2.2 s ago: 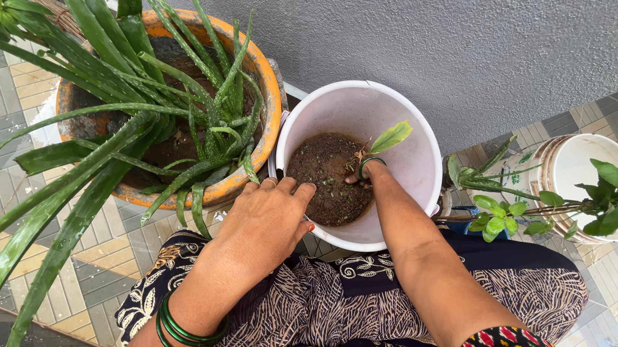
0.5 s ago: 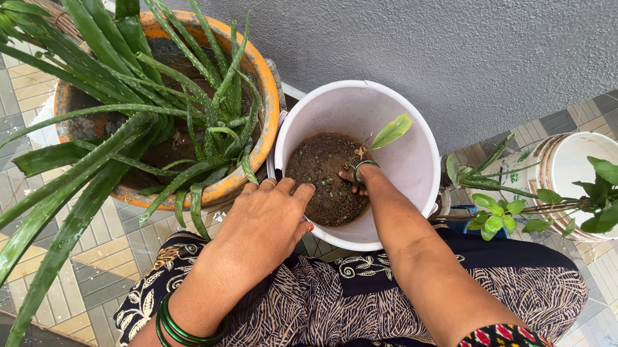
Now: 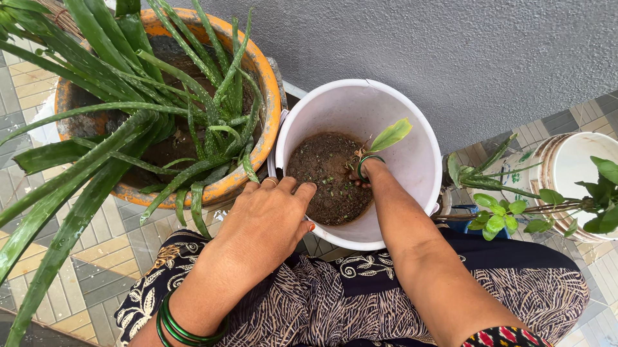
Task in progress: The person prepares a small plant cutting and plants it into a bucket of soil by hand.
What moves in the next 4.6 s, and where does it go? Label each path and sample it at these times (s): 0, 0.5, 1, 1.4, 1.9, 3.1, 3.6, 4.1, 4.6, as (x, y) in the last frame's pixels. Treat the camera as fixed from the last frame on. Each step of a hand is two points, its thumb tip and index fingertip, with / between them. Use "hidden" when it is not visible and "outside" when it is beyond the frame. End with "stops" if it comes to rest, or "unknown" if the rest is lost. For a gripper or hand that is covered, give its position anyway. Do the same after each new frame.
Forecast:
left hand: (310, 225)/(305, 195) (311, 222)/(305, 194) (320, 199)/(315, 170) (342, 198)/(339, 167) (351, 209)/(349, 178) (394, 175)/(390, 153) stops
right hand: (349, 178)/(359, 183) (357, 160)/(364, 164) (366, 145)/(368, 144) (415, 168)/(413, 161) (497, 264)/(476, 247) (423, 205)/(424, 204) (428, 191)/(428, 197) (416, 204)/(418, 201) (416, 210)/(421, 210)

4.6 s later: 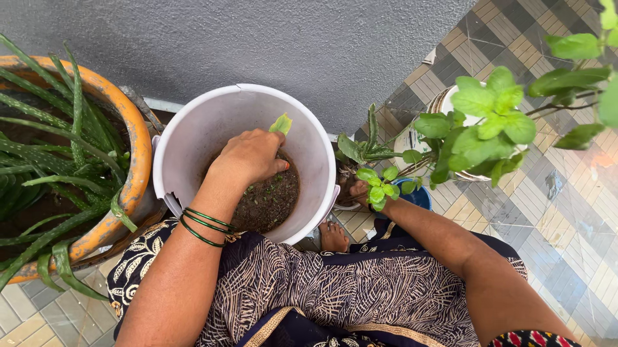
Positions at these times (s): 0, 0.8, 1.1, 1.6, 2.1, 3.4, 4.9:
left hand: (284, 168)/(280, 145) (280, 161)/(276, 138) (254, 171)/(249, 143) (214, 194)/(207, 162) (189, 235)/(179, 201) (162, 267)/(159, 227) (159, 268)/(158, 226)
right hand: (355, 192)/(359, 191) (387, 185)/(389, 179) (412, 195)/(415, 190) (452, 236)/(455, 218) (299, 183)/(299, 180) (280, 159)/(282, 162) (276, 156)/(274, 162)

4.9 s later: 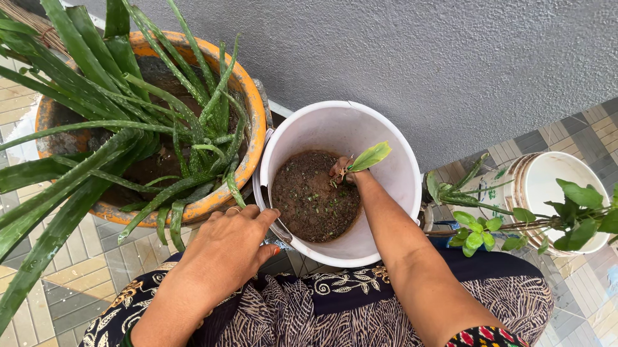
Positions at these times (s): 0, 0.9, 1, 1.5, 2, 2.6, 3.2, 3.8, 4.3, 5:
right hand: (335, 170)/(330, 175) (335, 170)/(330, 171) (339, 163)/(333, 168) (345, 166)/(346, 163) (346, 163)/(348, 162) (341, 155)/(338, 160) (337, 168)/(335, 167) (341, 171)/(335, 166) (337, 167)/(326, 160) (341, 168)/(337, 168)

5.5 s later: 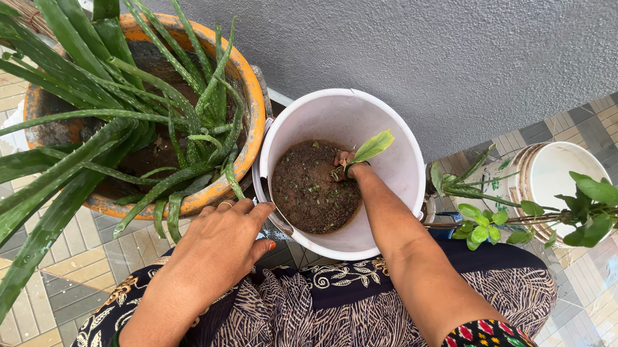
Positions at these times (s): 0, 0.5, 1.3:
left hand: (270, 247)/(272, 205) (269, 248)/(270, 206) (292, 210)/(296, 174)
right hand: (337, 182)/(339, 165) (342, 177)/(339, 164) (335, 197)/(337, 199)

